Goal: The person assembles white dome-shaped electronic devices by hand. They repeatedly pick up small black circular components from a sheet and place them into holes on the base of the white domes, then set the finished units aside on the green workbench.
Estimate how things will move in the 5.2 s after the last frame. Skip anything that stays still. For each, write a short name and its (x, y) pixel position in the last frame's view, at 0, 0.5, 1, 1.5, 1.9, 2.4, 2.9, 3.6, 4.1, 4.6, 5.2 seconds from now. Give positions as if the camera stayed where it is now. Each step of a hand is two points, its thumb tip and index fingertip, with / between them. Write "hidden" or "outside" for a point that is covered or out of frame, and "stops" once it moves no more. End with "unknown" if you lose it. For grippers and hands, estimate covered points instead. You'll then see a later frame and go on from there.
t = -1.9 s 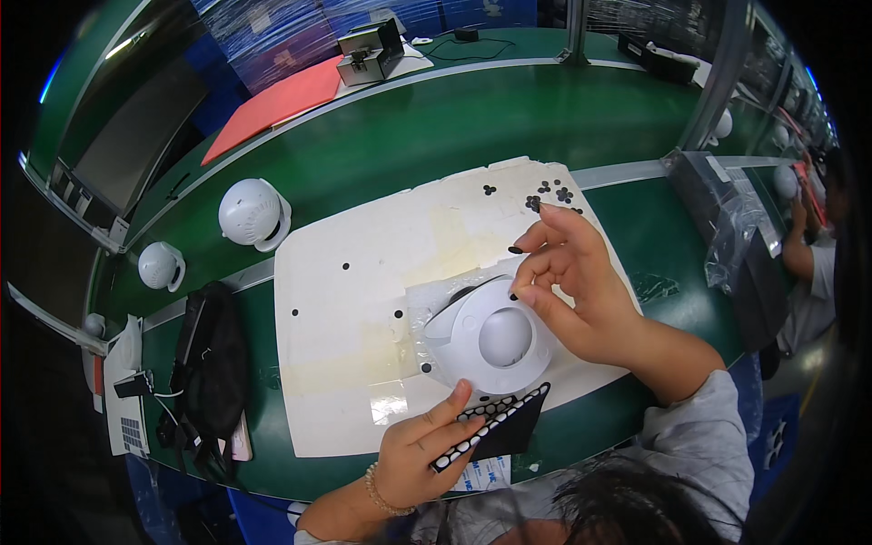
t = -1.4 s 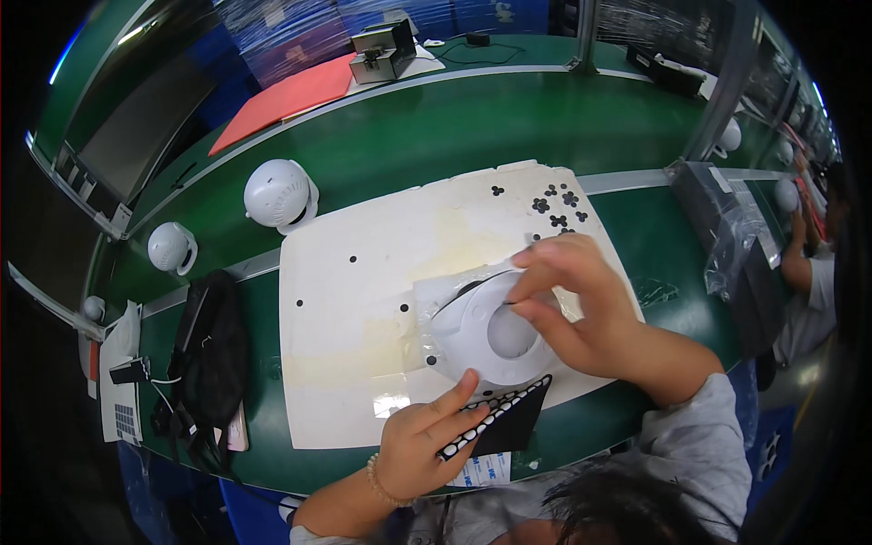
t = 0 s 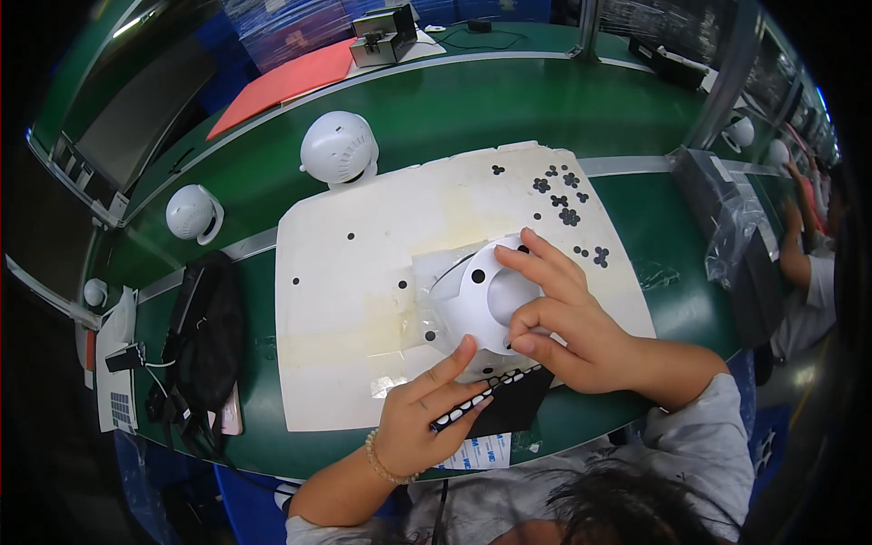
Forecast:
white dome device: (488, 300) (488, 300) (488, 300) (488, 300) (488, 300) (488, 300) (545, 187) (680, 115) stops
white dome device: (338, 150) (338, 150) (338, 150) (338, 150) (338, 150) (338, 150) (338, 150) (521, 111) (523, 187) (476, 309) (476, 309)
black sheet of adhesive dots: (504, 402) (504, 401) (499, 408) (501, 407) (509, 395) (510, 395) (503, 397) (501, 397) (509, 405) (475, 392) (466, 399)
small black round pad: (523, 249) (523, 249) (523, 249) (523, 249) (523, 249) (523, 249) (550, 143) hidden hidden hidden hidden
small black round pad: (478, 275) (478, 275) (478, 275) (478, 275) (478, 275) (478, 275) (582, 203) hidden hidden hidden hidden
left hand: (475, 406)/(481, 388) (476, 405)/(481, 386) (477, 402)/(482, 382) (476, 400)/(480, 383) (476, 402)/(479, 382) (477, 403)/(480, 381) (468, 401)/(471, 384) (476, 395)/(479, 372) (479, 411)/(486, 386) (442, 394)/(434, 379) (435, 400)/(420, 391)
right hand: (522, 344)/(524, 338) (531, 351)/(528, 338) (521, 391)/(518, 378) (518, 390)/(522, 378) (561, 317)/(559, 308) (566, 329)/(569, 307) (596, 189)/(585, 190) (505, 161)/(508, 143) (547, 160)/(538, 148) (538, 373)/(533, 316) (526, 376)/(524, 364)

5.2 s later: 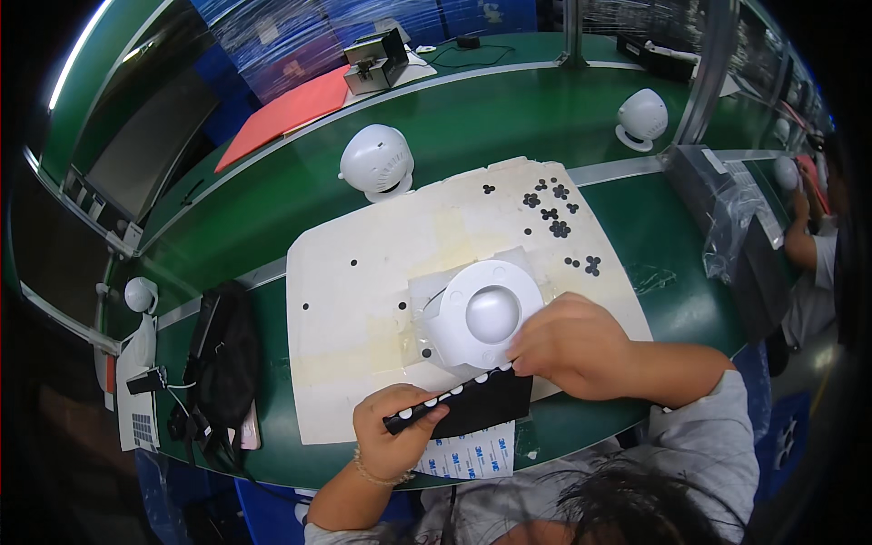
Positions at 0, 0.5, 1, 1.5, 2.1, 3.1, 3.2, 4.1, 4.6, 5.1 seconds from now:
white dome device: (376, 162) (376, 162) (376, 162) (376, 162) (376, 162) (376, 162) (376, 162) (376, 162) (578, 112) (652, 174)
black sheet of adhesive dots: (473, 403) (465, 409) (460, 418) (476, 410) (493, 411) (484, 416) stops
small black round pad: hidden hidden hidden hidden (483, 234) (439, 319) (440, 319) hidden hidden hidden
small black round pad: hidden hidden hidden hidden (508, 209) (432, 250) (432, 248) hidden hidden hidden
left hand: (444, 406)/(429, 397) (445, 414)/(429, 405) (449, 418)/(436, 407) (453, 411)/(443, 395) (465, 421)/(458, 408) (460, 426)/(450, 415) stops
right hand: (526, 377)/(523, 366) (506, 387)/(486, 376) (489, 418)/(468, 405) (504, 373)/(479, 321) (512, 294)/(503, 211) (457, 321)/(435, 254) (456, 320)/(433, 253) (511, 326)/(525, 257) (559, 115)/(619, 91) (654, 183)/(703, 148)

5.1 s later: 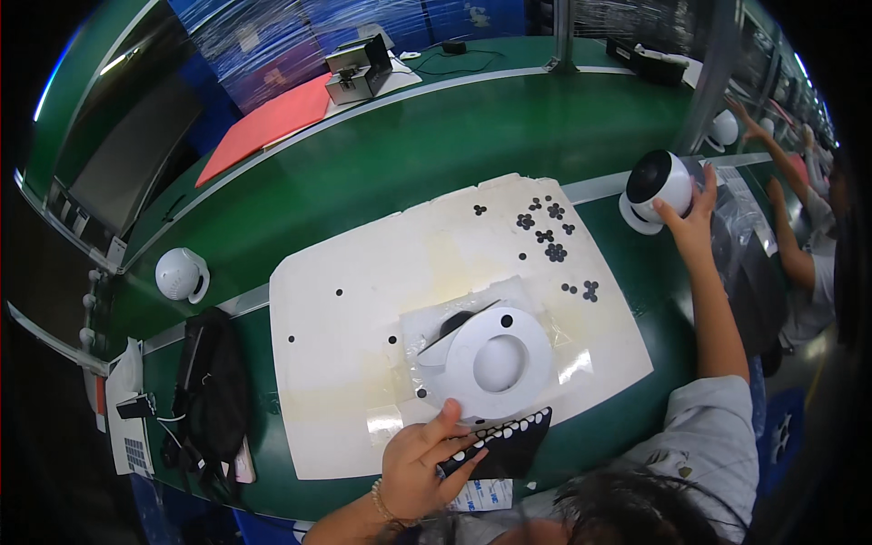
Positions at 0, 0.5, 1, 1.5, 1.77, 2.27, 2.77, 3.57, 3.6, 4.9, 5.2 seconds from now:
white dome device: (488, 361) (488, 361) (488, 361) (488, 361) (488, 361) (488, 361) (488, 361) (488, 361) (488, 361) (329, 179) (432, 205)
black sheet of adhesive dots: (504, 446) (504, 444) (505, 442) (506, 443) (506, 444) (508, 444) (496, 445) (507, 437) (507, 437) (480, 424) (486, 430)
small black round pad: hidden (467, 279) (454, 286) (504, 396) (498, 405) (496, 399) (496, 397) (496, 397) (496, 397) hidden hidden
left hand: (473, 455)/(467, 443) (475, 450)/(469, 438) (479, 451)/(472, 438) (474, 449)/(472, 429) (474, 449)/(472, 429) (475, 448)/(473, 432) (472, 448)/(469, 434) (468, 445)/(464, 432) (468, 445)/(464, 432) (450, 435)/(442, 407) (453, 441)/(438, 417)
right hand: (657, 199)/(705, 162) (490, 344)/(469, 282) (479, 348)/(454, 296) (521, 398)/(515, 385) (507, 407)/(508, 398) (519, 405)/(512, 392) (520, 430)/(522, 423) (553, 370)/(548, 340) (555, 368)/(548, 331) (349, 230)/(352, 204) (435, 168)/(439, 171)

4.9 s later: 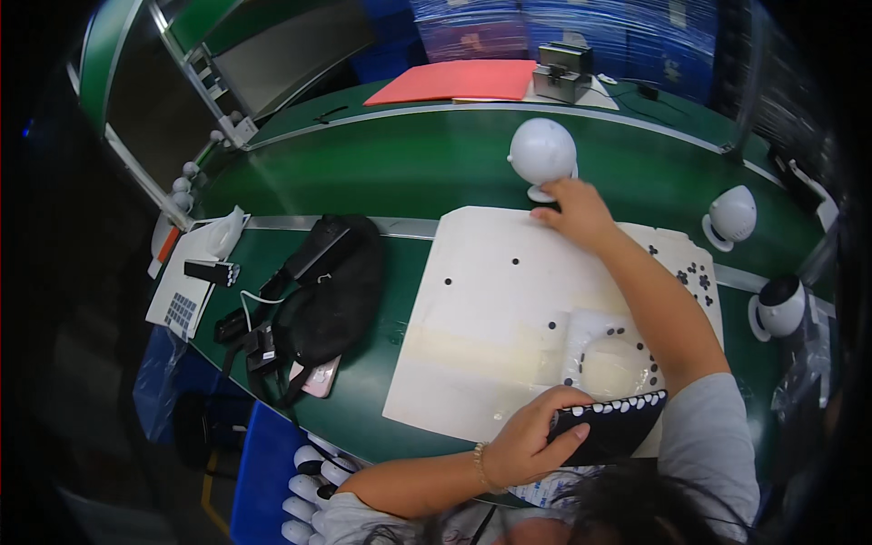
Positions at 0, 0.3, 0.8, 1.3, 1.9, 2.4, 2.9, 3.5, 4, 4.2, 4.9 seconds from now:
white dome device: (542, 157) (635, 227) (643, 369) stops
black sheet of adhesive dots: (609, 428) (613, 435) (617, 445) (592, 449) (598, 456) (604, 463) (621, 473) stops
small black round pad: hidden hidden hidden hidden hidden hidden (679, 275) (681, 293) (660, 351) (650, 373) (640, 368)
small black round pad: hidden hidden hidden hidden hidden hidden (685, 272) (684, 291) (661, 305) (652, 311) (656, 373)
left hand: (578, 429)/(585, 400) (581, 435)/(582, 407) (583, 446)/(585, 424) (582, 450)/(595, 429) (584, 448)/(592, 434) (595, 451)/(574, 440) (598, 465)/(573, 456) (600, 466)/(575, 458) (599, 463)/(581, 455) stops
right hand: (542, 210)/(550, 189) (648, 198)/(647, 201) (685, 365)/(694, 345) (618, 475)/(622, 464) (622, 459)/(623, 449) (658, 442)/(681, 412) (682, 342)/(689, 278) (678, 346)/(693, 297) (670, 370)/(689, 319) (651, 377)/(661, 321) (665, 390)/(665, 369)

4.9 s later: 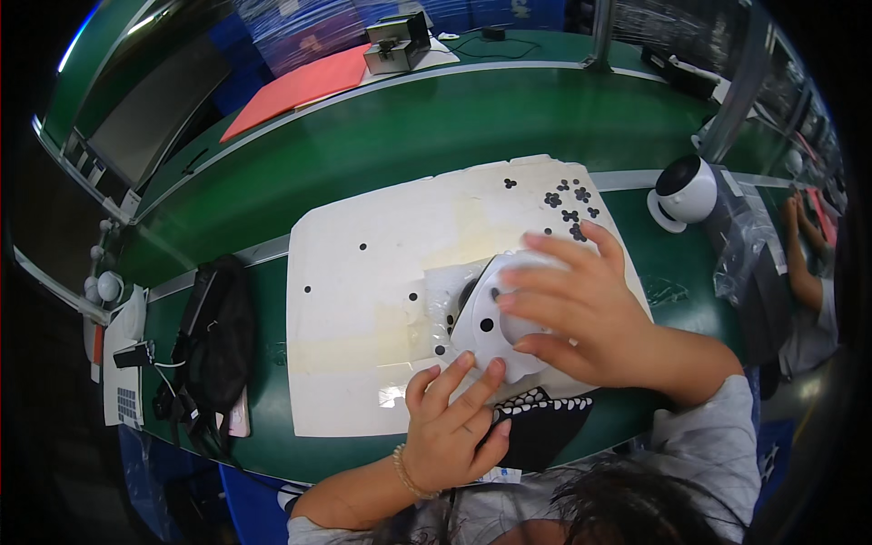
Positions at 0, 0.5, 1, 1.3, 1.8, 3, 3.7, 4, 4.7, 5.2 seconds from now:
white dome device: (683, 192) (683, 192) (683, 192) (683, 192) (683, 192) (683, 192) (683, 192) (666, 209) (509, 314) (509, 314)
white dome device: hidden hidden hidden hidden hidden (544, 199) (692, 125) stops
black sheet of adhesive dots: (538, 426) (542, 426) (542, 424) (529, 425) (544, 417) (540, 420) (533, 447) (530, 429) (493, 397) (493, 396)
small black round pad: (517, 321) (539, 361) (539, 356) (541, 356) (541, 356) hidden hidden hidden hidden hidden
left hand: (501, 423)/(483, 421) (498, 421)/(477, 420) (498, 417)/(472, 423) (497, 416)/(470, 424) (495, 419)/(467, 426) (501, 422)/(477, 423) (490, 480)/(536, 448) (493, 456)/(518, 431) (475, 416)/(468, 405) (469, 407)/(453, 404)
right hand: (537, 336)/(517, 316) (549, 361)/(551, 355) (565, 377)/(561, 356) (546, 408)/(540, 391) (575, 314)/(573, 304) (589, 182)/(576, 178) (646, 240)/(665, 211) (670, 220)/(677, 208) (547, 399)/(546, 344) (574, 377)/(574, 365)

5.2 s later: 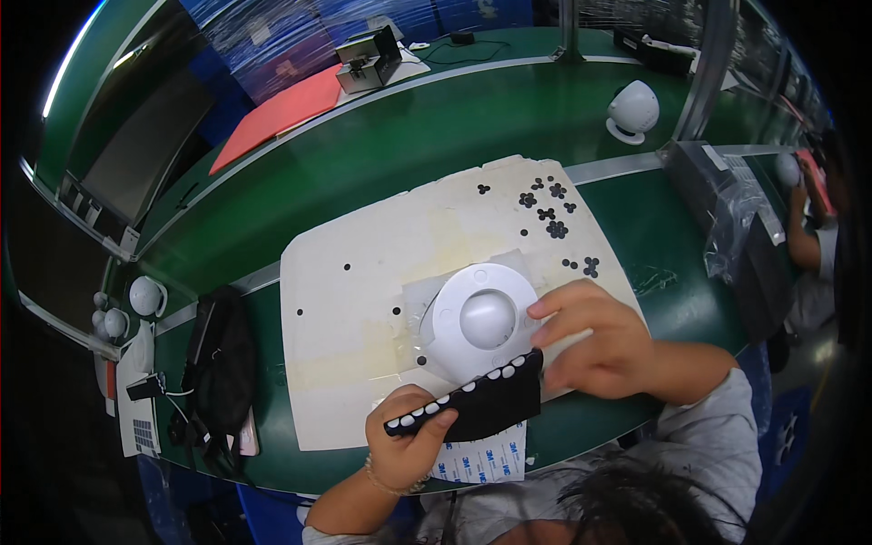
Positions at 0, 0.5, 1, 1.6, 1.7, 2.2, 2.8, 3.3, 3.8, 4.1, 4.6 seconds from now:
black sheet of adhesive dots: (477, 402) (480, 402) (492, 407) (513, 406) (513, 406) (509, 411) (510, 409) (509, 412) (507, 413) (510, 407) (512, 402)
small black round pad: hidden hidden hidden (473, 244) (477, 257) (454, 321) stops
small black round pad: hidden hidden hidden (485, 204) (490, 239) (426, 249) (493, 341) (504, 367) stops
left hand: (453, 413)/(439, 412) (458, 413)/(445, 413) (462, 416)/(460, 399) (474, 421)/(479, 403) (474, 420)/(479, 402) (474, 420)/(480, 400) (480, 416)/(481, 398) (479, 415)/(473, 395) stops
right hand: (547, 379)/(541, 368) (547, 388)/(537, 381) (529, 359)/(510, 333) (506, 284)/(480, 213) (506, 286)/(481, 238) (474, 316)/(433, 249) (516, 348)/(504, 334) (514, 367)/(514, 361) (518, 393)/(514, 372) (541, 356)/(543, 348) (543, 329)/(545, 320)

